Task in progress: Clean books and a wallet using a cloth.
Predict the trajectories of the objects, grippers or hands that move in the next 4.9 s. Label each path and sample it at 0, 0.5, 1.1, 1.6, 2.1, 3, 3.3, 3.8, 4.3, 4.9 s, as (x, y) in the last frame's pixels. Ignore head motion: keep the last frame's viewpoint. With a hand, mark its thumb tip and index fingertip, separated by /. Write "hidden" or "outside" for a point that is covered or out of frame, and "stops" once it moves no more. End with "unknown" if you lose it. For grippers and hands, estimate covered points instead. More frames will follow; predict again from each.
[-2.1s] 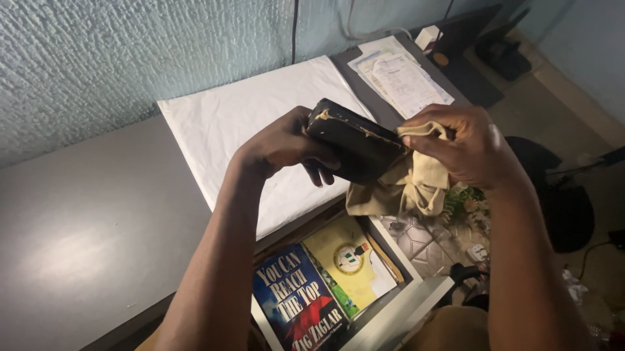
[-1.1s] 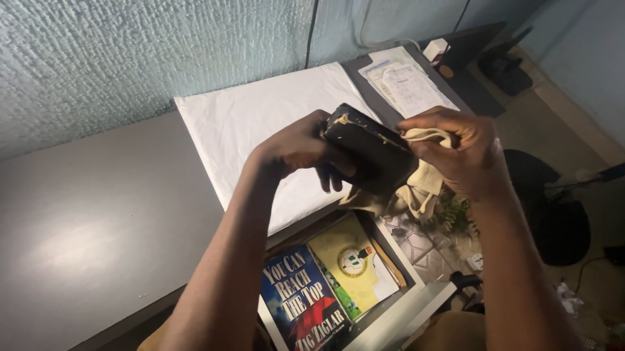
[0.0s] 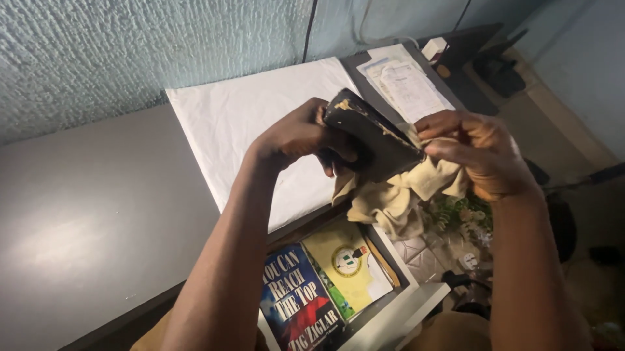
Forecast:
worn black wallet: (374, 137) (383, 185) (389, 165) (391, 170) (385, 182) (389, 159) (389, 175) (386, 174) (389, 170) (388, 169)
beige cloth: (410, 187) (418, 188) (426, 180) (428, 188) (410, 199) (416, 195) (418, 200) (412, 201) (411, 195) (408, 201)
left hand: (349, 151)/(353, 141) (363, 192)/(371, 187) (383, 170)/(388, 148) (382, 176)/(402, 153) (387, 192)/(390, 178) (385, 174)/(391, 150) (396, 195)/(403, 166) (386, 189)/(397, 169) (386, 188)/(400, 163) (394, 189)/(404, 161)
right hand: (432, 151)/(428, 137) (391, 155)/(392, 145) (438, 136)/(443, 126) (426, 153)/(433, 147) (383, 161)/(385, 153) (424, 154)/(426, 140) (400, 160)/(401, 149) (406, 155)/(413, 144) (423, 155)/(420, 140) (422, 157)/(420, 157)

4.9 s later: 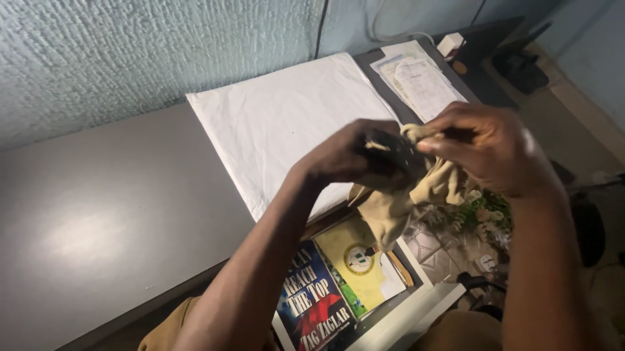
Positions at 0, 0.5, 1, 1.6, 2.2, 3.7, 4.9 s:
worn black wallet: (394, 158) (403, 148) (414, 149) (372, 113) (364, 111) (377, 137) (361, 166)
beige cloth: (415, 190) (453, 129) (465, 132) (390, 150) (373, 156) (382, 183) (383, 163)
left hand: (400, 179)/(410, 150) (399, 171)/(417, 137) (401, 164)/(424, 132) (391, 126)/(389, 88) (400, 132)/(389, 95) (388, 135)/(374, 118) (359, 116)/(384, 135)
right hand: (430, 145)/(427, 145) (496, 67)/(478, 70) (520, 67)/(506, 68) (407, 118)/(408, 101) (401, 114)/(403, 111) (420, 111)/(424, 105) (382, 122)/(397, 107)

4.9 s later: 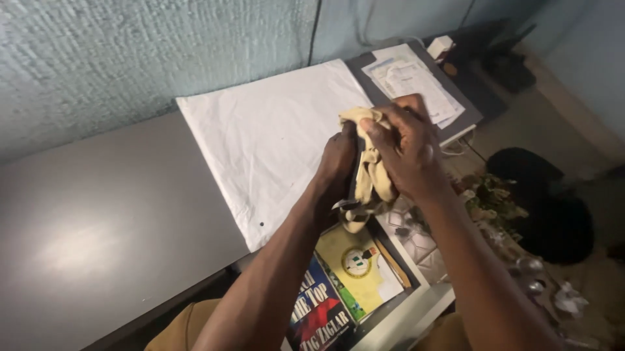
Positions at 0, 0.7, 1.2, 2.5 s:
worn black wallet: (353, 171) (354, 201) hidden (346, 161)
beige cloth: (369, 166) (373, 175) (345, 145) (336, 110)
left hand: (348, 121)/(374, 138) (364, 142)/(378, 155) (322, 117)/(347, 128) (322, 120)/(319, 135)
right hand: (365, 126)/(379, 110) (367, 147)/(375, 136) (325, 187)/(332, 171) (361, 141)/(365, 121)

